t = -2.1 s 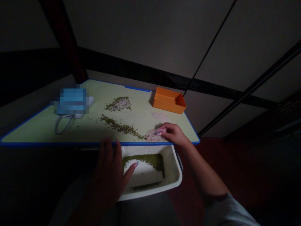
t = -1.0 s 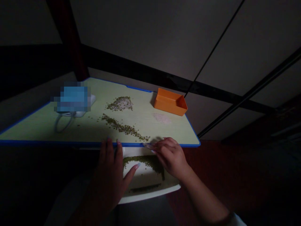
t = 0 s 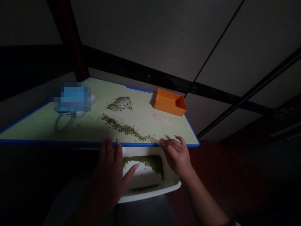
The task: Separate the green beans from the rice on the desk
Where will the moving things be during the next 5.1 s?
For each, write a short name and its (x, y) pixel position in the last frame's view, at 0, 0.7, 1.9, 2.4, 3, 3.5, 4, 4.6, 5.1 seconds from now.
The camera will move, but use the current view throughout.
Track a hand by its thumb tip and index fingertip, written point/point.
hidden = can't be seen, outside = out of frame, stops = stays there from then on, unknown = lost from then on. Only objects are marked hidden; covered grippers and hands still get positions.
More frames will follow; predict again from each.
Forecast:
clear pink plastic protractor: (156, 141) (157, 139) (155, 140) (155, 137) (156, 124) (156, 134) (158, 132) (156, 133) (155, 133)
right hand: (164, 148)/(161, 149) (166, 142)/(165, 143) (163, 145)/(160, 145) (162, 141)/(160, 142) (161, 128)/(160, 128) (162, 135)/(161, 135) (165, 131)/(164, 131) (163, 132)/(161, 131) (162, 132)/(160, 131)

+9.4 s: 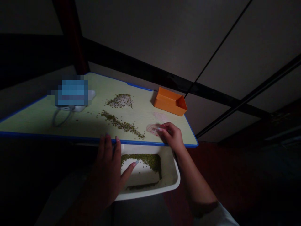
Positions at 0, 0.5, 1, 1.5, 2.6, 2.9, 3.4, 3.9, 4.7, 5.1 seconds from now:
clear pink plastic protractor: (154, 129) (153, 128) (152, 118) (145, 126) (158, 133) (158, 134) (156, 134) (155, 134) stops
right hand: (160, 129)/(161, 128) (158, 128)/(161, 127) (157, 120)/(158, 119) (149, 123)/(147, 121) (163, 130)/(160, 128) (162, 133)/(160, 131) (161, 133)/(160, 131) (160, 133)/(160, 131) stops

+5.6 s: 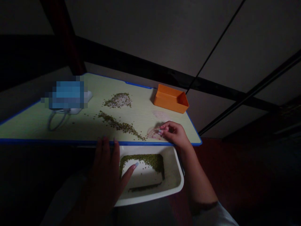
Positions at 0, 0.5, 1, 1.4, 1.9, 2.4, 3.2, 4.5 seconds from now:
right hand: (160, 132)/(160, 130) (159, 133)/(160, 131) (158, 135)/(158, 131) (164, 126)/(164, 125) (163, 131)/(163, 131) (158, 135)/(164, 134) (161, 132)/(169, 134) (164, 127)/(170, 131)

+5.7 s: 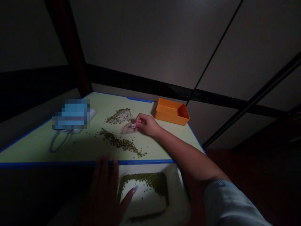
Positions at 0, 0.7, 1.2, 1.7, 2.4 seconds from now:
clear pink plastic protractor: (129, 128) (134, 137) (152, 143) (157, 146) (168, 145)
loose green mung beans: (120, 143) (121, 143) (124, 146) (126, 146) (127, 147)
right hand: (134, 125)/(139, 125) (137, 133)/(137, 133) (155, 139)/(155, 138) (162, 142)/(162, 142) (174, 143)/(173, 141)

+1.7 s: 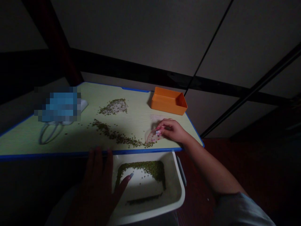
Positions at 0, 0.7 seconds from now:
clear pink plastic protractor: (152, 136) (164, 134)
right hand: (157, 132)/(157, 131) (169, 132)/(168, 130)

